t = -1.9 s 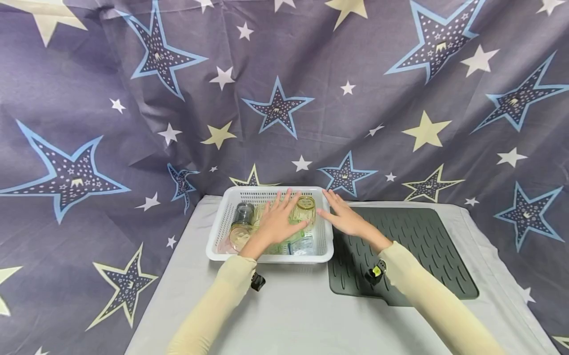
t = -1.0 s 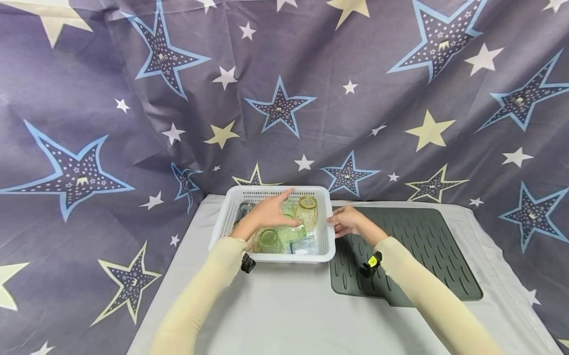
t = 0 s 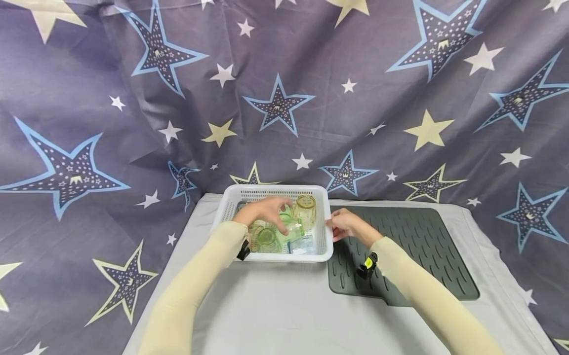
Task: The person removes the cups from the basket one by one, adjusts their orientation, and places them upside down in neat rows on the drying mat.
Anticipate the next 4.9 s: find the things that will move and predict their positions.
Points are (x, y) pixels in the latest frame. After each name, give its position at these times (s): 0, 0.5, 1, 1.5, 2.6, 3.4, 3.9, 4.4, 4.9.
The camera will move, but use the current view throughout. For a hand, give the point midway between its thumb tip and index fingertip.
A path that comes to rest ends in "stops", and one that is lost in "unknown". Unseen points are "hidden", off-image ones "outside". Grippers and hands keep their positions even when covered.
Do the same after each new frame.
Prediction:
green glass cup: (291, 231) (291, 230) (291, 229) (291, 228) (290, 228) (295, 226) (297, 216) (302, 203) (307, 190)
left hand: (283, 219) (281, 227) (282, 226) (282, 226) (281, 225) (286, 223) (287, 215) (291, 201) (294, 189)

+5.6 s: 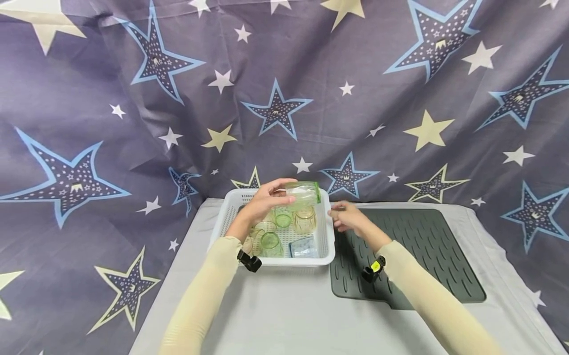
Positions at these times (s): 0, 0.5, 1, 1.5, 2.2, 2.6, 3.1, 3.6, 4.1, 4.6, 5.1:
green glass cup: (302, 193) (308, 193) (311, 194) (313, 197) (315, 198) (323, 194) (350, 188) (379, 187) (410, 196) (424, 201) (425, 210)
left hand: (288, 191) (293, 191) (296, 191) (297, 193) (298, 197) (293, 201) (293, 221) (305, 234) (306, 240) (307, 242) (306, 246)
right hand: (322, 210) (314, 175) (309, 184) (308, 189) (309, 190) (318, 185) (343, 180) (369, 180) (397, 190) (409, 198) (411, 206)

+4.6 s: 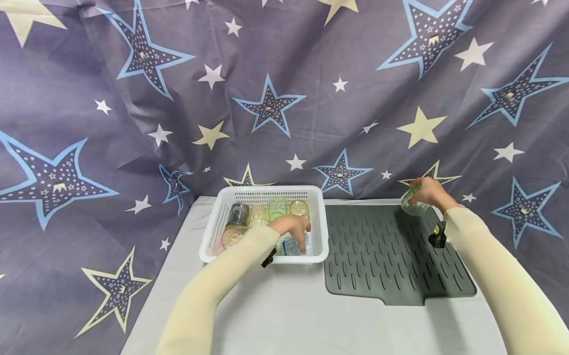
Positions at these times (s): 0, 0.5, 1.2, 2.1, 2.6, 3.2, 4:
green glass cup: (416, 198) (418, 207) (423, 214) (420, 219) stops
blue glass cup: (294, 247) (294, 247) (292, 245) (292, 229) (289, 217) (288, 207) (286, 196)
left hand: (301, 240) (300, 244) (294, 241) (290, 224) (281, 212) (279, 202) (274, 192)
right hand: (402, 195) (404, 203) (408, 209) (407, 214) (408, 216) (406, 217) (403, 217)

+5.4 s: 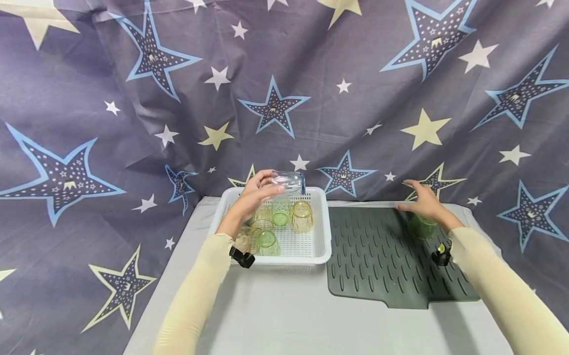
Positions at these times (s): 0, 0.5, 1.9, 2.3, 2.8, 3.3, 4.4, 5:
blue glass cup: (288, 183) (297, 177) (325, 191) (325, 199) (323, 204) (324, 208) (365, 198) (383, 205)
left hand: (272, 181) (280, 176) (308, 188) (308, 195) (307, 201) (307, 205) (271, 212) (246, 229)
right hand: (391, 193) (364, 174) (322, 186) (321, 193) (318, 201) (320, 202) (358, 194) (372, 201)

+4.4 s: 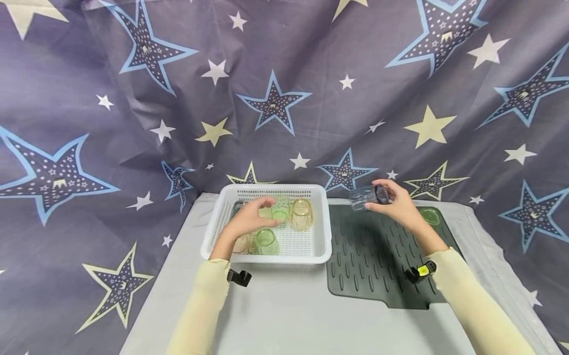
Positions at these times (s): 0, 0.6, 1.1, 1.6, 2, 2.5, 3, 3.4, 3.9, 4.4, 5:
blue glass cup: (368, 198) (385, 204) (390, 210) (389, 212) stops
pink glass cup: (237, 244) (237, 244) (237, 244) (233, 243) (234, 242) (233, 239) (235, 231) (250, 220) (274, 209) (305, 209) (315, 213)
left hand: (271, 212) (246, 229) (236, 243) (232, 245) (232, 242) (232, 236) (233, 224) (243, 213) (259, 203) (285, 204) (294, 208)
right hand: (360, 194) (375, 201) (380, 204) (380, 207) (381, 209) (381, 210) (380, 210) (381, 210) (381, 210) (382, 208) (381, 204)

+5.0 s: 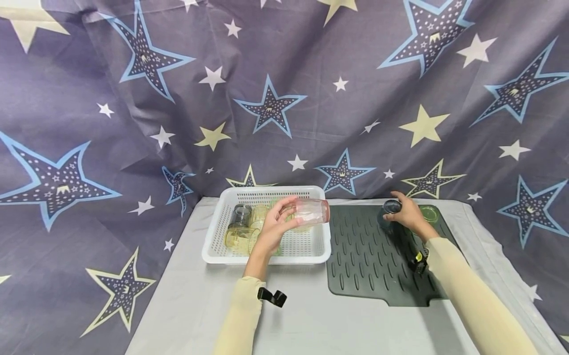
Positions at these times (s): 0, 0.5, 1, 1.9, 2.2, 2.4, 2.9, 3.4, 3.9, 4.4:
pink glass cup: (310, 212) (311, 212) (315, 205) (322, 192) (322, 193) (322, 195) (338, 196) (349, 200) (353, 207) (353, 213)
left hand: (292, 208) (292, 209) (295, 201) (301, 188) (302, 190) (301, 192) (281, 193) (268, 199) (276, 203) (295, 203)
right hand: (379, 204) (368, 190) (335, 181) (320, 188) (320, 189) (320, 191) (333, 192) (340, 196) (345, 203) (345, 208)

